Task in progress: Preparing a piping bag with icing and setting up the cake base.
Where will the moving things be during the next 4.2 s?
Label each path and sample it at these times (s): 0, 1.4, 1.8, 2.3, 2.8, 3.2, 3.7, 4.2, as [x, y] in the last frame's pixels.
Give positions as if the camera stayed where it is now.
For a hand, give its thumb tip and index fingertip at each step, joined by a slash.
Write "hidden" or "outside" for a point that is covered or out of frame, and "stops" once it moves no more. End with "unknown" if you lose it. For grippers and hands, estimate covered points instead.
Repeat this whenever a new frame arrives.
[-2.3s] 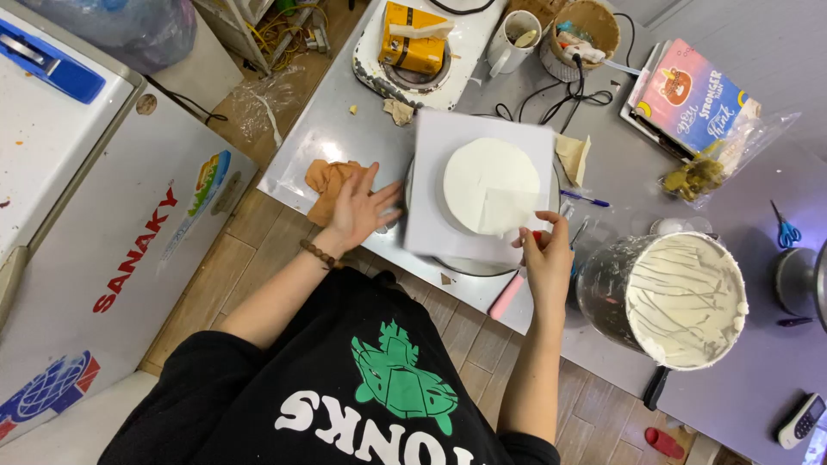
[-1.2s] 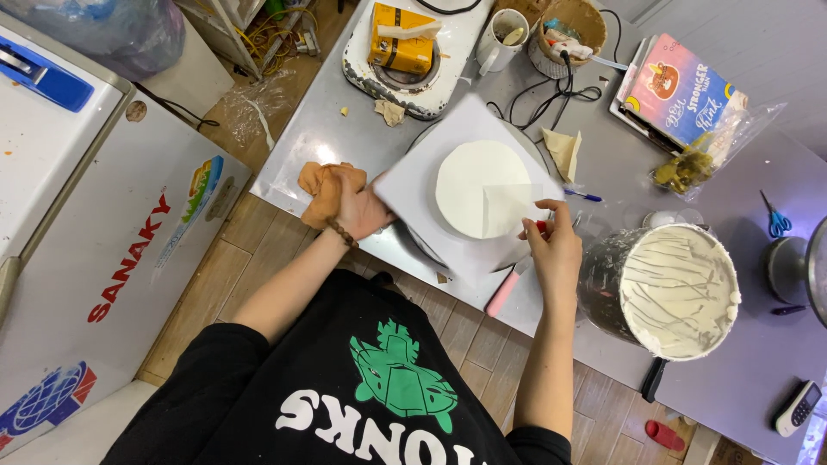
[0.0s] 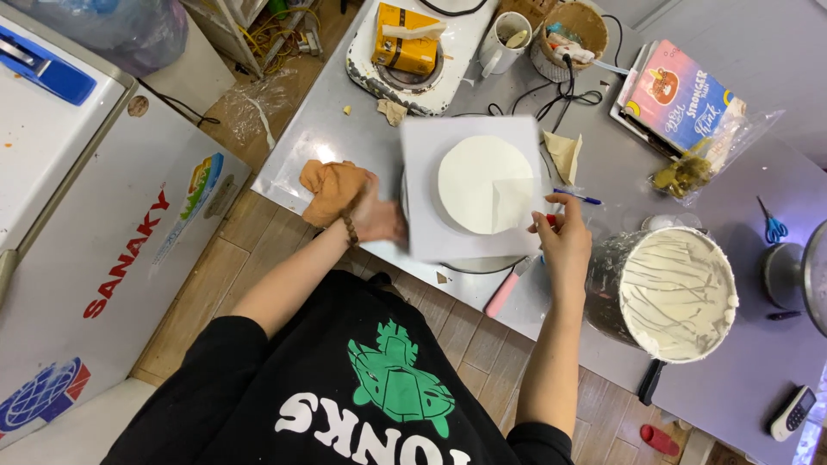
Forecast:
white frosted cake on square board: [485, 185] [484, 189] [483, 192] [497, 196] [490, 190] [493, 199] [501, 193] [492, 199]
clear plastic scraper sheet: [517, 205] [488, 190] [592, 211] [549, 243] [537, 243] [529, 257] [530, 254] [517, 264]
left hand: [373, 174]/[423, 203] [344, 170]/[405, 177] [353, 183]/[409, 195] [350, 177]/[406, 179] [359, 178]/[414, 187] [367, 183]/[421, 193] [357, 182]/[410, 182] [352, 181]/[406, 184]
right hand: [534, 215]/[548, 203] [505, 192]/[515, 176] [589, 250]/[639, 229] [533, 270]/[539, 261] [517, 267]/[523, 259] [511, 282]/[518, 272] [509, 279]/[515, 271] [501, 291]/[507, 283]

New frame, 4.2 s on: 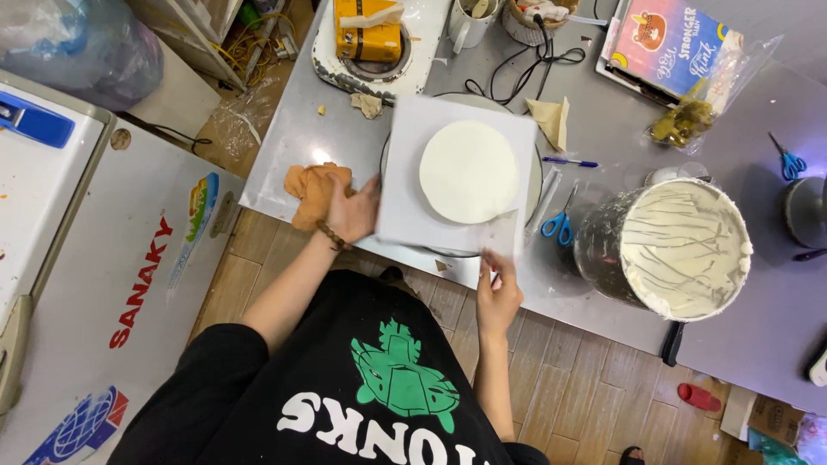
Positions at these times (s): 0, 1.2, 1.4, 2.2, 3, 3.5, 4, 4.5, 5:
clear plastic scraper sheet: [500, 234] [481, 235] [486, 224] [494, 231] [506, 221] [498, 226] [507, 218] [498, 223] [544, 261]
left hand: [323, 171]/[382, 169] [350, 175]/[403, 196] [315, 169]/[376, 155] [331, 168]/[387, 166] [353, 171]/[407, 195] [330, 157]/[393, 164] [344, 163]/[400, 173] [335, 166]/[398, 169] [365, 177]/[408, 190]
right hand: [486, 263]/[492, 254] [493, 242]/[495, 244] [496, 237]/[501, 239] [506, 236]/[509, 237] [519, 224]/[526, 226] [514, 226]/[520, 227] [516, 222]/[524, 219] [516, 224]/[522, 220] [575, 267]/[579, 259]

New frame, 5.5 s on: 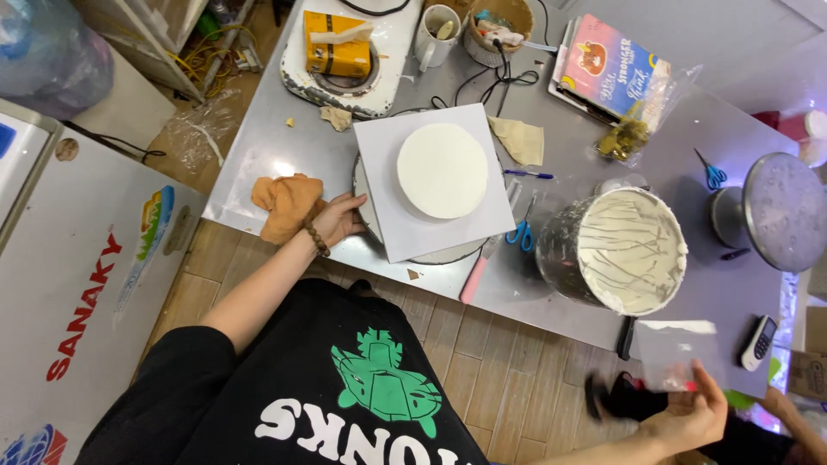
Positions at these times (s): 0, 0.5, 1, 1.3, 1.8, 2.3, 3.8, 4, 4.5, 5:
white frosted cake on square board: [442, 171] [442, 171] [442, 171] [442, 171] [442, 171] [442, 171] [427, 161] [424, 159] [428, 160] [430, 152]
round metal cake turntable: [430, 186] [430, 186] [430, 186] [430, 186] [430, 186] [430, 186] [418, 170] stops
clear plastic scraper sheet: [676, 354] [705, 343] [646, 305] [680, 356] [649, 314] [618, 367] [408, 154] [410, 137] [436, 177] [512, 208]
left hand: [362, 195]/[373, 193] [362, 194]/[374, 193] [360, 196]/[372, 194] [362, 197]/[372, 194] [361, 195]/[371, 190] [360, 197]/[371, 192] [380, 243]/[388, 229] [368, 231]/[377, 222] [325, 181]/[346, 191] [339, 190]/[377, 205]
right hand: [696, 396]/[705, 378] [677, 348]/[694, 354] [641, 327]/[657, 312] [677, 367]/[702, 375] [671, 321]/[669, 325] [641, 376]/[635, 376] [429, 178]/[412, 155] [434, 155]/[417, 130] [466, 191]/[456, 180] [506, 230]/[520, 220]

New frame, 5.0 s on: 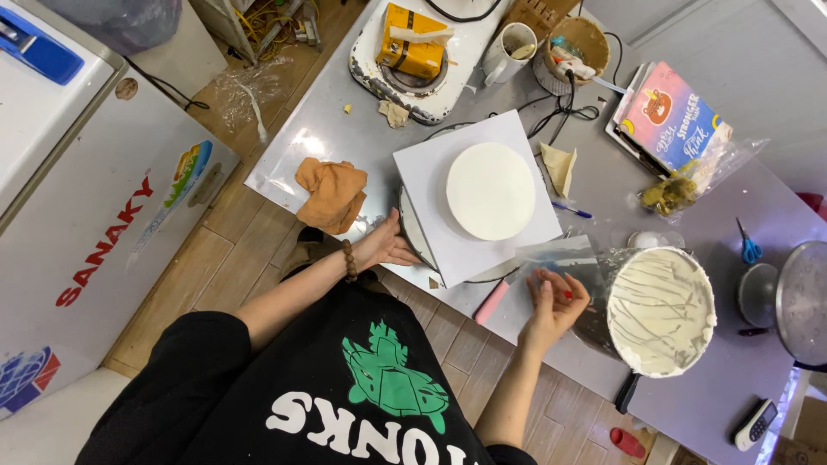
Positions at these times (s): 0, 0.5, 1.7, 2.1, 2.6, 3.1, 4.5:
white frosted cake on square board: [490, 191] [487, 193] [485, 199] [486, 205] [488, 207] [488, 208] [489, 196]
clear plastic scraper sheet: [560, 264] [492, 236] [461, 205] [465, 204] [494, 210] [498, 201] [497, 196]
left hand: [392, 208]/[420, 225] [379, 223]/[420, 256] [369, 215]/[403, 228] [359, 207]/[393, 211] [351, 198]/[387, 196] [363, 210]/[383, 198] [355, 205]/[374, 188]
right hand: [548, 284]/[564, 278] [509, 237]/[514, 221] [482, 196]/[484, 181] [488, 195]/[490, 177] [509, 199]/[515, 182] [518, 198]/[526, 182] [515, 192]/[523, 177]

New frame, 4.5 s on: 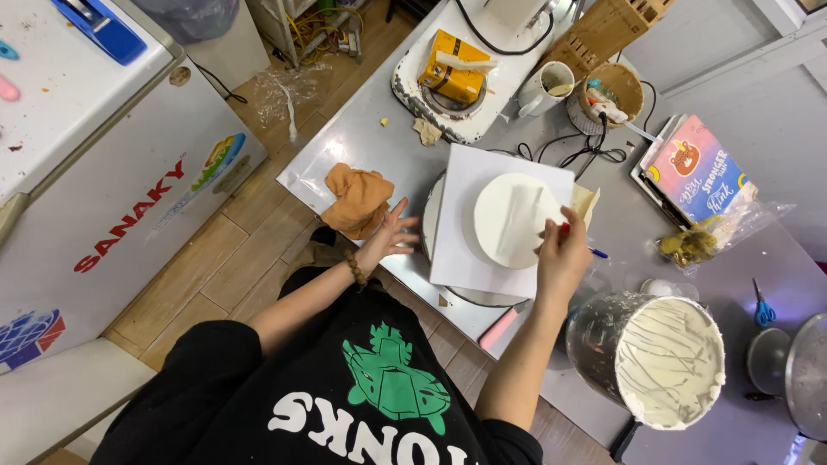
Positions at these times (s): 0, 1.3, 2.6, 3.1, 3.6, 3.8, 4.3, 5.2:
clear plastic scraper sheet: [526, 222] [531, 242] [546, 239] [512, 220] [610, 252] [574, 265] [562, 261] [546, 277]
left hand: [385, 213]/[404, 199] [385, 185]/[438, 208] [393, 185]/[443, 215] [383, 159]/[434, 178] [383, 179]/[426, 197] [406, 202]/[445, 231] [406, 188]/[447, 219] [414, 192]/[459, 213]
right hand: [544, 220]/[554, 206] [544, 252]/[555, 243] [560, 247]/[573, 239] [531, 228]/[539, 212] [606, 275]/[623, 273] [570, 285]/[586, 281] [545, 286]/[561, 282] [526, 301]/[542, 295]

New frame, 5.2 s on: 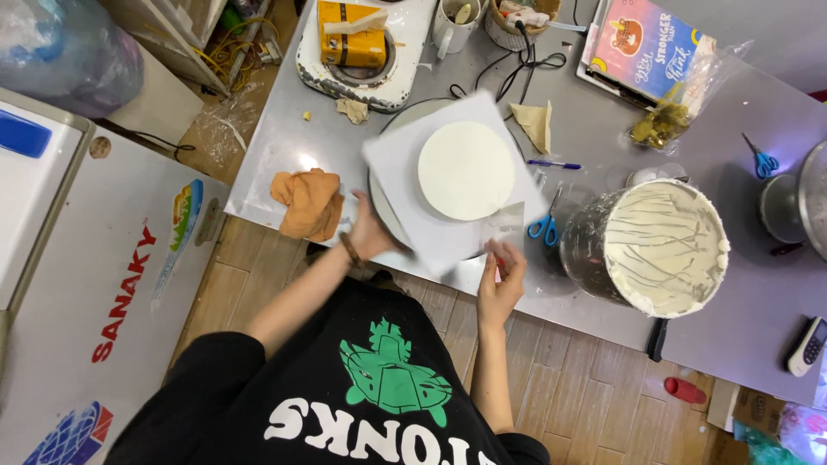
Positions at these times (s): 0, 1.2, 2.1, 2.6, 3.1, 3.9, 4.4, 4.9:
white frosted cake on square board: [465, 171] [462, 175] [449, 185] hidden hidden hidden hidden hidden
round metal cake turntable: [448, 180] [456, 190] [440, 208] hidden hidden hidden hidden hidden
left hand: [350, 184]/[406, 189] [337, 184]/[399, 191] [262, 270]/[303, 264] outside/[61, 423] outside outside outside outside
right hand: [492, 256]/[506, 244] [503, 267]/[513, 256] [352, 284]/[332, 266] [296, 183]/[300, 175] unknown

